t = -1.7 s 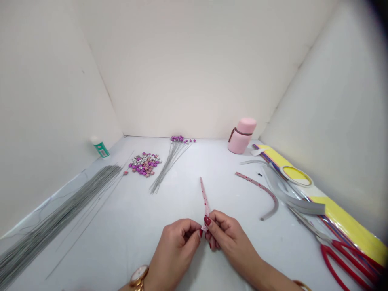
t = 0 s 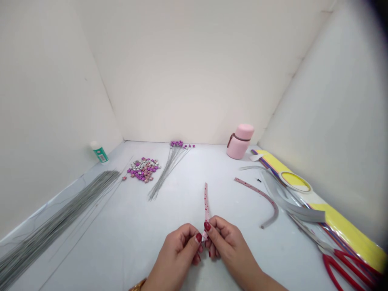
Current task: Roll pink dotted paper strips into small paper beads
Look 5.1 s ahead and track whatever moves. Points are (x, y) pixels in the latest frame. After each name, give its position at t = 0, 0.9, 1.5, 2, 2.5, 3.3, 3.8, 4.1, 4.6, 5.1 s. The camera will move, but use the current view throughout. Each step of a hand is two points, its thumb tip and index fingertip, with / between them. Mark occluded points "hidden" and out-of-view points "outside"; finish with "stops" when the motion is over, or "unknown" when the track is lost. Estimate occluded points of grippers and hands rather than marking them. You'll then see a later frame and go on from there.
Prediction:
pink dotted paper strip: (207, 213) (209, 215) (206, 215) (202, 217) (195, 222) (197, 225) (195, 230) (195, 236) (189, 254) (191, 256)
left hand: (203, 233)/(202, 248) (207, 236)/(210, 241) (210, 238)/(207, 243) (208, 240)/(203, 242) (205, 234)/(201, 239) (201, 236)/(208, 236) (195, 228)/(196, 236) (195, 233)/(198, 231) (183, 220)/(183, 225) (187, 222)/(186, 229)
right hand: (206, 223)/(208, 240) (208, 222)/(208, 238) (205, 224)/(209, 240) (207, 224)/(206, 233) (206, 233)/(199, 236) (204, 231)/(204, 242) (198, 237)/(196, 239) (191, 237)/(194, 241) (186, 226)/(184, 236) (188, 233)/(187, 240)

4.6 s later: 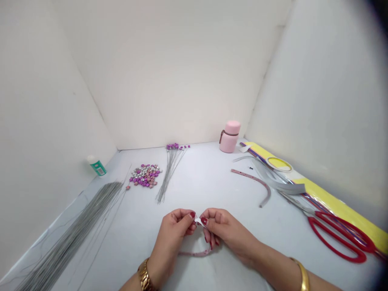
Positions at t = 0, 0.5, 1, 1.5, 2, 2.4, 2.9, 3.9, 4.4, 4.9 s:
pink dotted paper strip: (207, 241) (209, 242) (212, 244) (219, 244) (215, 243) (217, 241) (215, 236) (209, 240) (209, 237) (208, 236)
left hand: (196, 213)/(197, 218) (200, 214)/(200, 221) (203, 218)/(202, 219) (202, 218)/(202, 219) (199, 219)/(200, 219) (199, 225)/(207, 223) (200, 226)/(206, 214) (199, 224)/(205, 221) (201, 217)/(204, 218) (199, 215)/(200, 218)

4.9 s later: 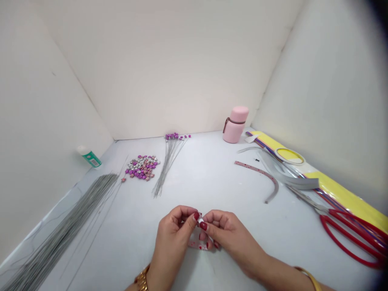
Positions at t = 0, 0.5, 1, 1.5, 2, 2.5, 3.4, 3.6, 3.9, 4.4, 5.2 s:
left hand: (197, 213)/(198, 216) (198, 222)/(205, 219) (200, 216)/(202, 216) (199, 221)/(207, 216) (201, 216)/(201, 219) (196, 222)/(204, 223) (198, 216)/(201, 218) (199, 223)/(206, 218) (201, 218)/(206, 218) (199, 213)/(197, 208) (196, 222)/(206, 219)
right hand: (201, 221)/(201, 231) (204, 215)/(201, 224) (202, 219)/(203, 230) (205, 211)/(200, 220) (204, 214)/(201, 226) (204, 215)/(202, 228) (202, 217)/(201, 228) (204, 214)/(202, 224) (204, 215)/(200, 220) (202, 219)/(202, 220) (203, 217)/(200, 222)

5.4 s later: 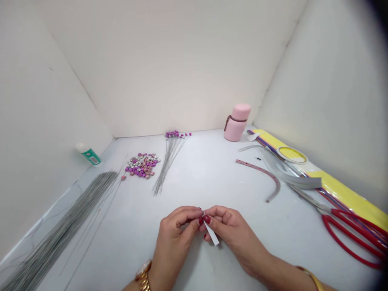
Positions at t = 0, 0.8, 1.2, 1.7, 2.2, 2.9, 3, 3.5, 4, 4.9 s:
pink dotted paper strip: (209, 228) (209, 227) (203, 218) (207, 222) (203, 218) (204, 219) (203, 218) (201, 217) (200, 217) (203, 216)
left hand: (198, 218)/(206, 216) (207, 218)/(209, 217) (199, 212)/(203, 217) (201, 222)/(210, 212) (202, 213)/(206, 216) (201, 216)/(203, 213) (202, 215)/(203, 216) (200, 213)/(200, 214) (199, 212)/(199, 214) (203, 215)/(203, 218)
right hand: (204, 215)/(200, 220) (205, 213)/(202, 227) (202, 220)/(199, 229) (205, 214)/(199, 222) (203, 215)/(201, 228) (204, 215)/(200, 222) (203, 216)/(200, 223) (203, 219)/(203, 227) (203, 223)/(199, 226) (203, 217)/(204, 224)

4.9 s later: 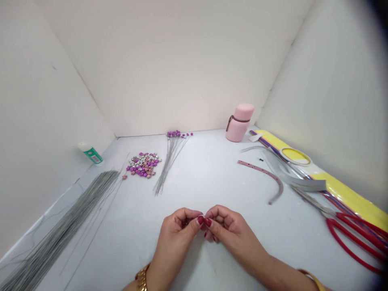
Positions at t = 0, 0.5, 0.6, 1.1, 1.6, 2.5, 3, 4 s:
right hand: (204, 219)/(205, 226) (208, 222)/(205, 221) (208, 222)/(205, 224) (207, 216)/(210, 220) (204, 219)/(208, 217) (204, 216)/(206, 226) (206, 215)/(207, 227) (205, 217)/(204, 234)

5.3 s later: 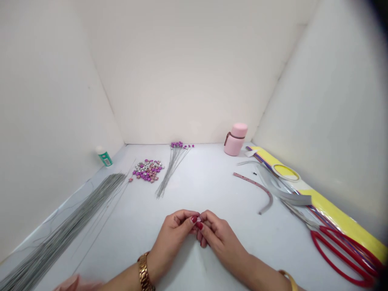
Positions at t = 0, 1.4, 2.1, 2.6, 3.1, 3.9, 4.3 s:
left hand: (201, 215)/(206, 221) (199, 220)/(198, 220) (200, 220)/(198, 222) (198, 222)/(199, 219) (196, 226)/(201, 223) (196, 229)/(201, 231) (195, 228)/(202, 231)
right hand: (200, 222)/(201, 230) (203, 223)/(194, 222) (203, 224)/(194, 223) (203, 222)/(194, 217) (203, 224)/(194, 218) (203, 226)/(194, 226) (205, 227)/(194, 224)

